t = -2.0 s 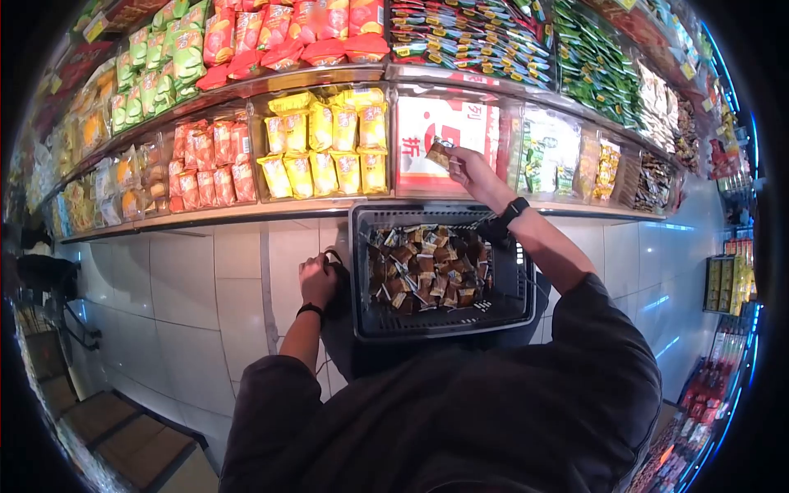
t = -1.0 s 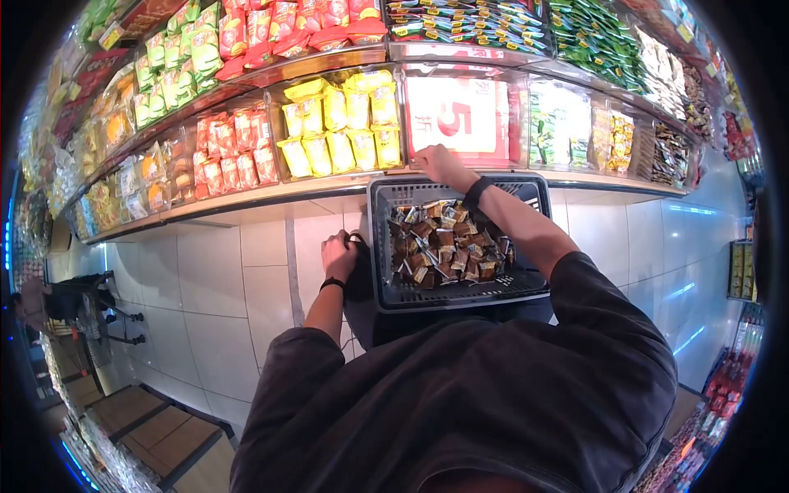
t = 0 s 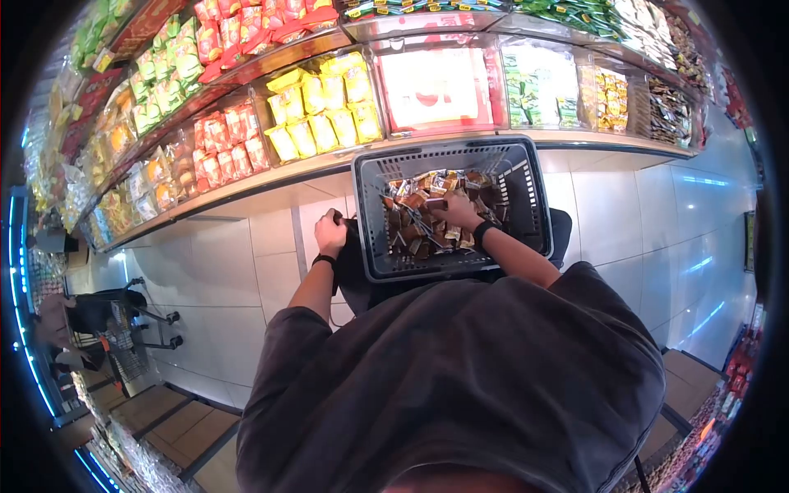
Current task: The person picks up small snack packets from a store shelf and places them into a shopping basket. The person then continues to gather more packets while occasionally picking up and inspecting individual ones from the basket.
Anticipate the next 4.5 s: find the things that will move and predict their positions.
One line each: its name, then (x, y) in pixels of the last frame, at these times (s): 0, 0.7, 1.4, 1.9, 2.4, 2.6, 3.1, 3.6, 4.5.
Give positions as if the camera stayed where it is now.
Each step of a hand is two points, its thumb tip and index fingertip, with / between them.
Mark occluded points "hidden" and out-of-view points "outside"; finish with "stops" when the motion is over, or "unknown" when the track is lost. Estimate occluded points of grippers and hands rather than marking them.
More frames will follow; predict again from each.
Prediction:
small brown snack packet: (436, 205) (474, 211) (449, 206) (424, 125) (418, 137) (421, 134) hidden hidden hidden
small brown snack packet: hidden hidden hidden hidden hidden hidden (461, 196) (446, 198) (473, 206)
left hand: (340, 219)/(340, 218) (453, 191)/(461, 188) (434, 196)/(435, 196) (402, 139)/(410, 122) (407, 142)/(406, 120) (413, 142)/(410, 124) (427, 179)/(442, 161) (443, 205)/(442, 194) (463, 199)/(471, 207)
right hand: (435, 214)/(446, 203) (481, 207)/(477, 202) (459, 194)/(459, 194) (436, 120)/(433, 119) (422, 133)/(418, 133) (421, 131)/(416, 129) (468, 198)/(467, 190) (448, 201)/(456, 193) (492, 199)/(486, 194)

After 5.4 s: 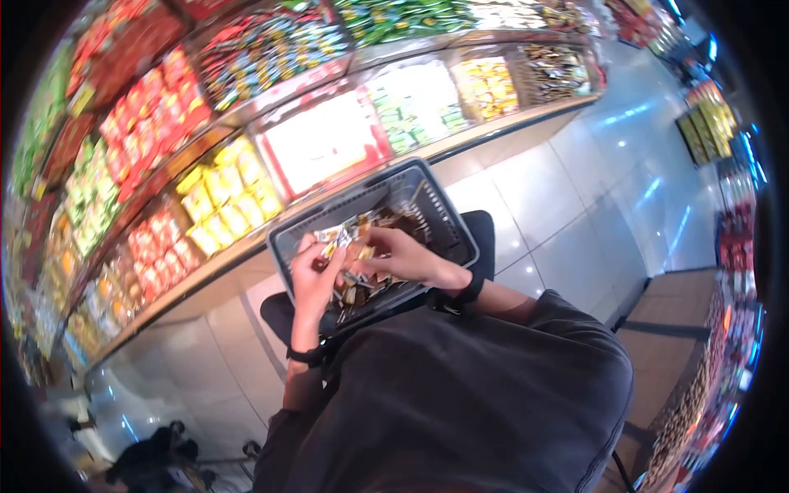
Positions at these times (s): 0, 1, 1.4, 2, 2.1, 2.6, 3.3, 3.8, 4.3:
small brown snack packet: (355, 246) (359, 248) (350, 185) (330, 182) (330, 184) (318, 185) hidden hidden hidden
small brown snack packet: (329, 242) (353, 269) (327, 255) (327, 263) (327, 262) (330, 262) (333, 261) (334, 253) (347, 253)
left hand: (344, 249)/(344, 254) (362, 270)/(359, 273) (341, 266)/(340, 268) (343, 274)/(341, 275) (343, 274)/(342, 275) (347, 275)/(346, 276) (347, 271)/(347, 271) (335, 262)/(311, 245) (329, 245)/(334, 231)
right hand: (358, 263)/(359, 256) (366, 232)/(369, 236) (351, 195)/(352, 186) (332, 178)/(336, 177) (334, 178)/(337, 180) (324, 179)/(316, 173) (314, 191)/(309, 186) (336, 244)/(331, 241) (362, 248)/(366, 242)

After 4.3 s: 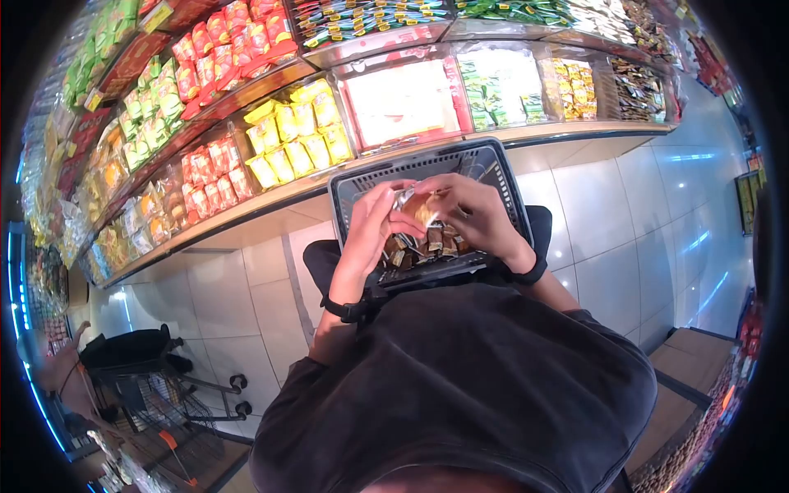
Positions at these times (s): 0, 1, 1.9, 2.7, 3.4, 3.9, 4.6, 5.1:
small brown snack packet: (420, 207) (432, 201) (416, 141) hidden hidden hidden hidden hidden
small brown snack packet: hidden hidden hidden hidden hidden (437, 203) (421, 205) (415, 180)
left hand: (403, 196)/(410, 183) (423, 208)/(414, 203) (416, 157)/(404, 136) (406, 169)/(403, 152) (415, 230)/(415, 222) (435, 215)/(432, 202) (407, 201)/(414, 180) (405, 206)/(409, 211)
right hand: (438, 205)/(443, 200) (430, 210)/(425, 192) (426, 134)/(430, 133) (453, 181)/(455, 171) (458, 231)/(458, 224) (457, 200)/(457, 198) (449, 205)/(439, 191) (444, 176)/(434, 173)

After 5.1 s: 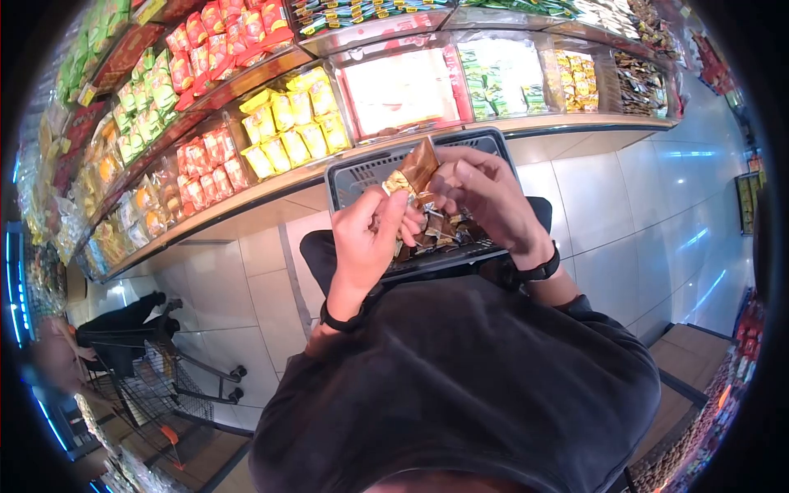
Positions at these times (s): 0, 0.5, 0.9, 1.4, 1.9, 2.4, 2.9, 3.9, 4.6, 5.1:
small brown snack packet: (415, 170) (434, 201) (432, 208) (435, 215) (432, 218) (435, 224) (435, 223) (456, 102) (432, 122) hidden
left hand: (404, 197)/(409, 202) (426, 240)/(443, 247) (426, 246)/(443, 257) (433, 253)/(447, 256) unknown
right hand: (445, 166)/(435, 163) (442, 165)/(458, 179) (435, 169)/(460, 184) (434, 175)/(461, 188) (430, 180)/(457, 192) (433, 184)/(454, 196) (439, 188)/(456, 197) (462, 109)/(460, 100) (446, 118)/(443, 118) (471, 125)/(465, 120)

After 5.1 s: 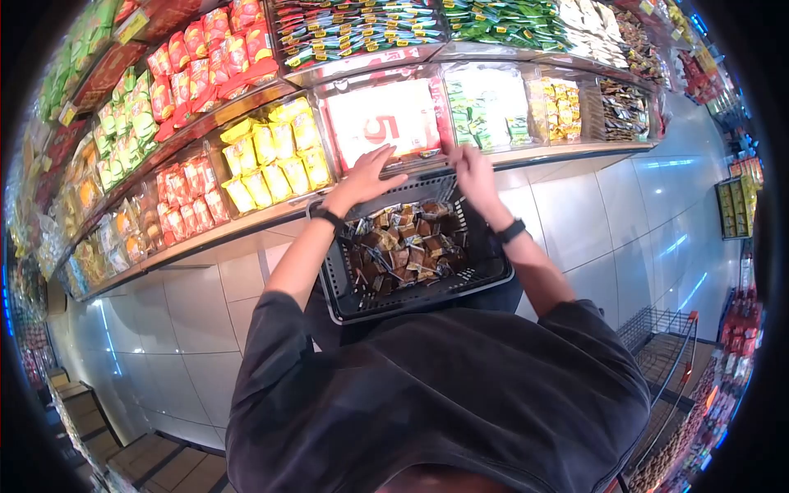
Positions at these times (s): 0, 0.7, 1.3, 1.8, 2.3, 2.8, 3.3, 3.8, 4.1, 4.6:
small brown snack packet: hidden (423, 231) (418, 258) (409, 270) (415, 246) (409, 247) (434, 208) (437, 135) (432, 142) (426, 151)
left hand: (406, 182)/(393, 146) (382, 271)/(381, 259) (408, 268)/(405, 276) (395, 239)/(396, 241) (398, 251)/(424, 236) (392, 249)/(413, 222) (423, 224)/(419, 206) (432, 157)/(426, 145) (424, 158)/(425, 153) (416, 163)/(414, 160)
right hand: (456, 166)/(450, 160) (427, 246)/(426, 242) (432, 246)/(436, 256) (416, 293)/(426, 296) (425, 285)/(423, 286) (420, 282)/(422, 277) (438, 219)/(435, 202) (446, 136)/(442, 128) (444, 141)/(437, 136) (439, 148)/(436, 148)

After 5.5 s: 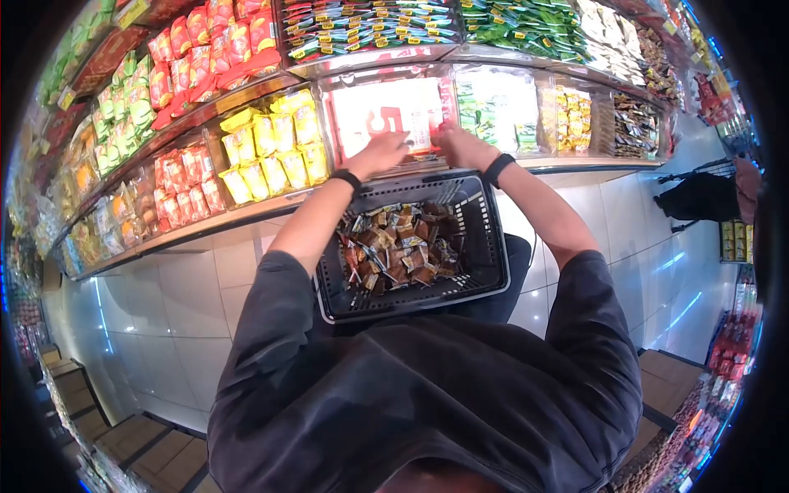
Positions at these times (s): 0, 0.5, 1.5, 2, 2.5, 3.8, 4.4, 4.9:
small brown snack packet: hidden hidden hidden hidden hidden (405, 236) (403, 234) (407, 263)
left hand: (408, 146)/(406, 137) (386, 172)/(376, 155) (393, 194)/(378, 155) (390, 195)/(378, 152) (381, 257)/(386, 238) (379, 263)/(378, 243) (387, 244)/(389, 237) (402, 289)/(396, 277)
right hand: (445, 152)/(438, 149) (427, 168)/(414, 160) (433, 178)/(411, 155) (436, 174)/(422, 146) (427, 260)/(426, 227) (412, 250)/(404, 231) (403, 226)/(400, 227) (416, 235)/(409, 251)

